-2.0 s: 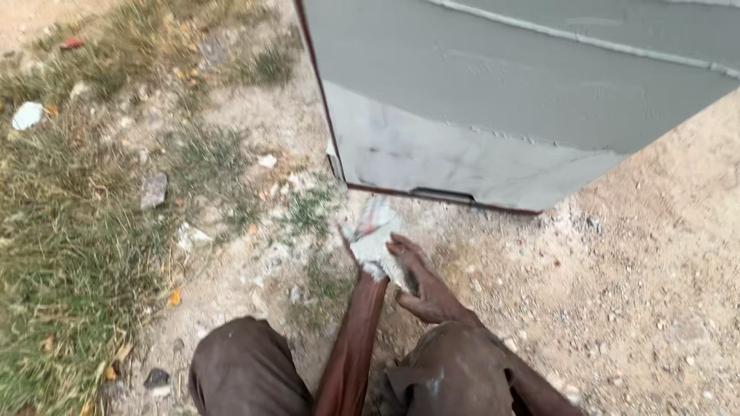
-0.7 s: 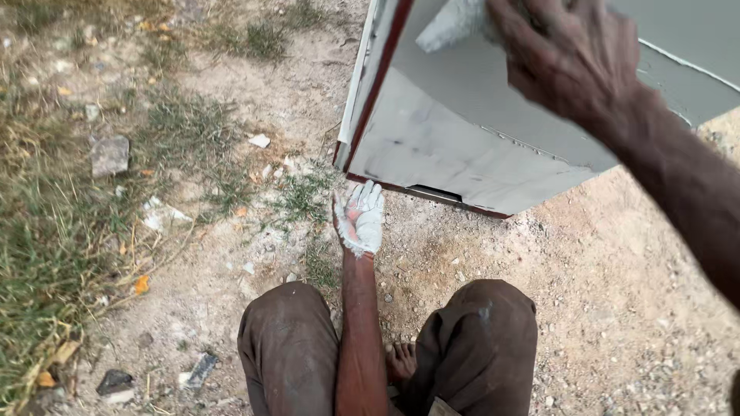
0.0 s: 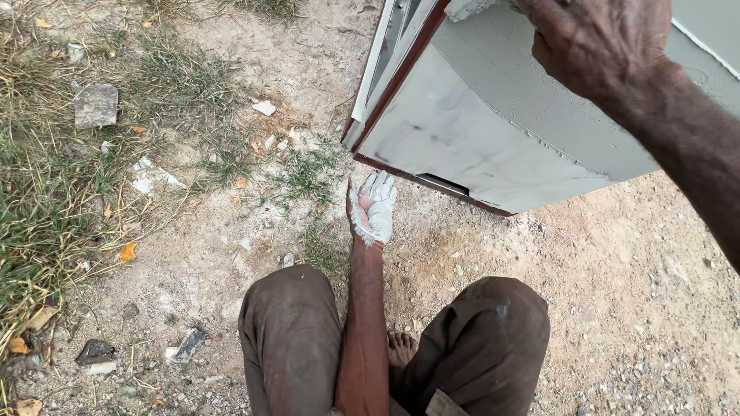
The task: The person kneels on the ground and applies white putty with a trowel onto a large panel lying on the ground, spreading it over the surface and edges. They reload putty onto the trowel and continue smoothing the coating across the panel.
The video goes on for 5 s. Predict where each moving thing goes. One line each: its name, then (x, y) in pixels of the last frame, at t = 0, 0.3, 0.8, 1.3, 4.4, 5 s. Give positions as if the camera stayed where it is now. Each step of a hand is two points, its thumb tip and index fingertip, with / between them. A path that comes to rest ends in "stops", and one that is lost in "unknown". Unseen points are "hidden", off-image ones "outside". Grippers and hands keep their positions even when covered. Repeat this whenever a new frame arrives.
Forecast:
wide putty trowel: (486, 5) (493, 6) (662, 100) (682, 195) hidden (546, 178)
right hand: (560, 19)/outside (571, 9)/outside (698, 132)/(694, 108) (666, 239)/(668, 201) (509, 138)/(499, 134) (564, 204)/(561, 182)

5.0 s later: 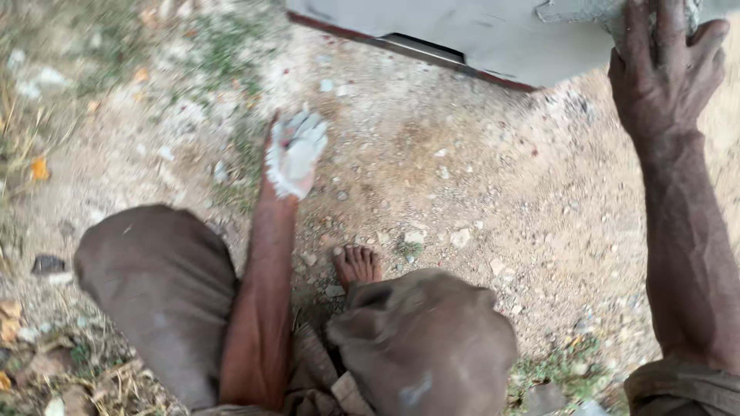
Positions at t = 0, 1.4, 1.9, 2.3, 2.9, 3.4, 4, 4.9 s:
wide putty trowel: (613, 9) (424, 149) hidden hidden hidden (539, 27) (604, 74) (346, 161)
left hand: (273, 106)/(310, 98) (360, 70)/(421, 78) (270, 92)/(310, 85) (283, 97)/(330, 91) (296, 105)/(329, 104) (302, 105)/(327, 104) (331, 124)/(344, 122) (282, 128)/(319, 87)
right hand: (637, 57)/(640, 12) (485, 164)/(419, 147) outside unknown

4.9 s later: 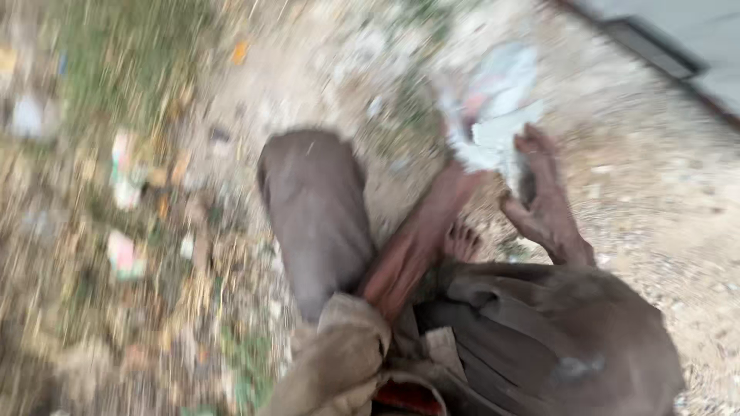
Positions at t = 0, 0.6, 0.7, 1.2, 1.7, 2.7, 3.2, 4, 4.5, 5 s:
wide putty trowel: (506, 144) (637, 151) (672, 121) outside outside outside outside outside outside (553, 161)
left hand: (452, 89)/(508, 58) (445, 50)/(516, 42) (419, 47)/(487, 29) (405, 64)/(458, 41) (441, 18)/outside (451, 17)/outside (454, 24)/(522, 5) (460, 36)/(513, 29) (586, 57)/(622, 73) (525, 62)/(594, 64)
right hand: (508, 201)/(513, 140) (616, 187)/(629, 141) (604, 175)/(680, 119) outside unknown

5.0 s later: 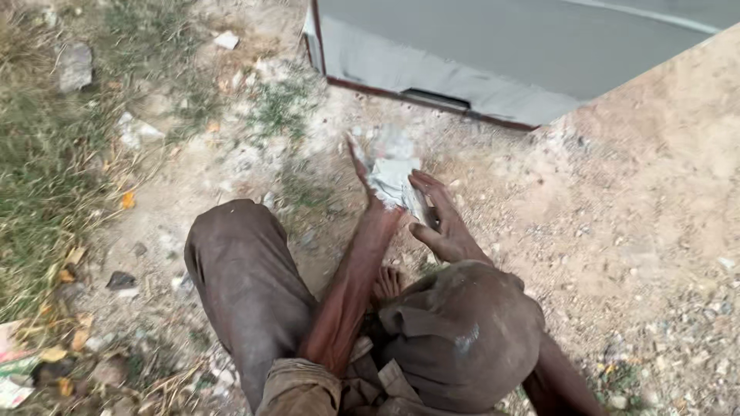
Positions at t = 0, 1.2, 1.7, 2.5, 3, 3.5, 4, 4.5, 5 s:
wide putty trowel: (405, 191) (432, 80) (461, 73) (497, 65) (564, 122) (556, 146) (371, 191) (437, 166) (507, 67)
left hand: (352, 134)/(401, 121) (300, 145)/(328, 139) (306, 160)/(333, 153) (301, 163)/(324, 159) (294, 163)/(309, 162) (381, 154)/(391, 154) (326, 149)/(383, 121) (313, 144)/(355, 140) (296, 137)/(348, 108)
right hand: (415, 235)/(412, 187) (435, 126)/(443, 77) unknown

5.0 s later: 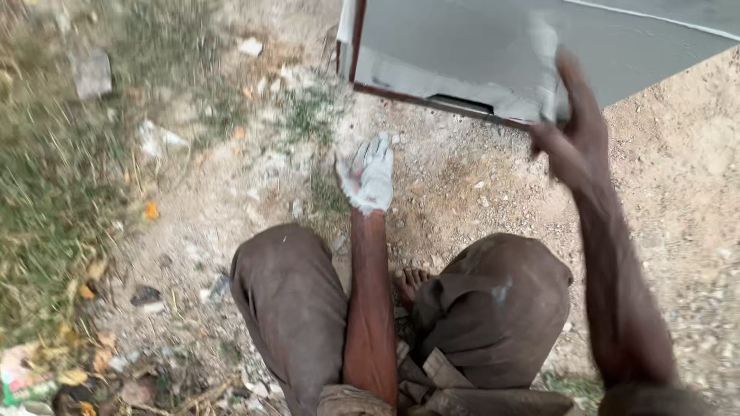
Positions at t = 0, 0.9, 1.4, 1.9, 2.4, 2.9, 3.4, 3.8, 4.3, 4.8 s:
wide putty trowel: (548, 75) (539, 46) (534, 31) outside (445, 193) (497, 177) (457, 213) (480, 193) (445, 198) (519, 172)
left hand: (331, 145)/(384, 115) (337, 150)/(369, 132) (334, 152)/(361, 139) (383, 138)/(392, 157) (414, 152)/(448, 152) (364, 133)/(422, 122) (413, 115)/(442, 130) (444, 123)/(438, 129) (432, 72)/(453, 102) (369, 155)/(381, 167)
right hand: (535, 122)/(558, 72) outside (564, 39)/(545, 19) outside (455, 231)/(459, 185) (506, 194)/(475, 172) (483, 233)/(463, 204) (485, 208)/(481, 185) (459, 228)/(450, 198) (536, 183)/(520, 167)

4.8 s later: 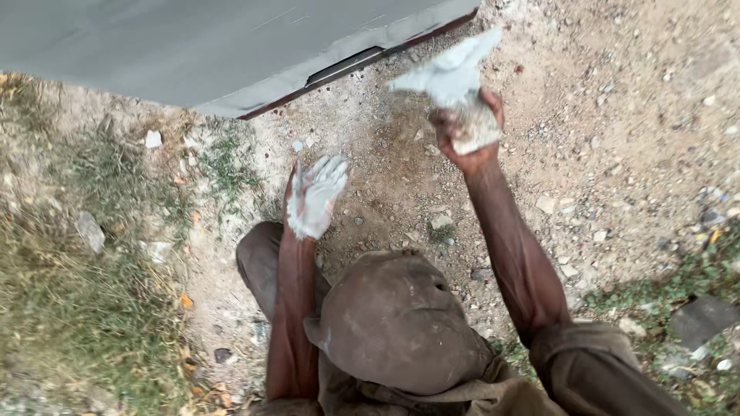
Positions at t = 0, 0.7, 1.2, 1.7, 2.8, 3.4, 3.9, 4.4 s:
wide putty trowel: (456, 88) (453, 39) (461, 91) (431, 87) (348, 188) (407, 170) (447, 62) hidden
left hand: (297, 165)/(327, 157) (296, 177)/(329, 166) (296, 175)/(329, 160) (274, 209)/(308, 191) (287, 178)/(334, 138) (260, 126)/(318, 102) (296, 189)/(329, 178) (303, 187)/(337, 170)
right hand: (483, 88)/(453, 81) (473, 16)/(439, 17) (472, 106)/(468, 76) (448, 53)/(445, 50) (367, 223)/(356, 172) (404, 195)/(391, 169) (473, 57)/(449, 52) unknown

